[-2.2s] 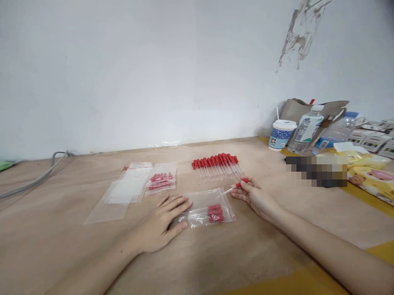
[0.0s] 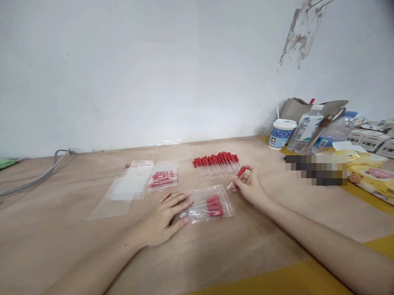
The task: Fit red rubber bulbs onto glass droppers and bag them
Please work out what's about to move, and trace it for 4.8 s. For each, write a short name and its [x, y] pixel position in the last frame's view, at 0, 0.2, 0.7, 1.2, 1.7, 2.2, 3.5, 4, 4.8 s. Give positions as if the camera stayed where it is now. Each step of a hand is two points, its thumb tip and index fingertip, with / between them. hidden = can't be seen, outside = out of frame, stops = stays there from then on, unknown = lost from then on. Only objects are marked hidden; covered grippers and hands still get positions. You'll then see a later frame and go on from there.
clear zip bag of droppers: [206, 204] [206, 204] [206, 204] [205, 203] [205, 204] [209, 202] [166, 170] stops
glass dropper with red bulb: [236, 179] [231, 180] [216, 194] [208, 195] [203, 196] hidden hidden hidden hidden
empty clear zip bag: [111, 201] [111, 201] [111, 201] [111, 201] [111, 201] [111, 201] [111, 201] [137, 202] [183, 205]
glass dropper with red bulb: hidden hidden hidden hidden hidden hidden hidden [197, 168] [230, 175]
left hand: [186, 220]/[194, 201] [186, 220]/[194, 200] [187, 220]/[194, 198] [187, 220]/[194, 199] [187, 219]/[194, 198] [186, 218]/[194, 198] [138, 183]/[129, 172] unknown
right hand: [231, 176]/[243, 169] [231, 176]/[241, 174] [223, 194]/[226, 189] [218, 188]/[219, 189] [215, 192]/[215, 195] [218, 195]/[216, 197] [188, 185]/[190, 187] [194, 172]/[195, 171] [225, 178]/[231, 159]

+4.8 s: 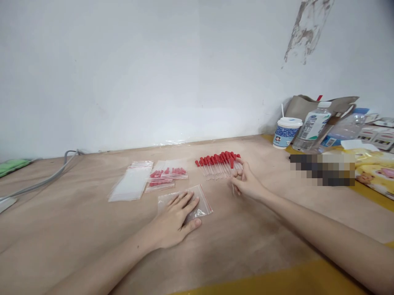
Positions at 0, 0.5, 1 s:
empty clear zip bag: [185, 204] [189, 202] [194, 204]
glass dropper with red bulb: [233, 175] [232, 186] [230, 187]
left hand: [200, 222]/[201, 198] [192, 219]/[203, 203] [198, 221]/[209, 209]
right hand: [228, 177]/[234, 159] [230, 180]/[239, 173] [228, 181]/[238, 175]

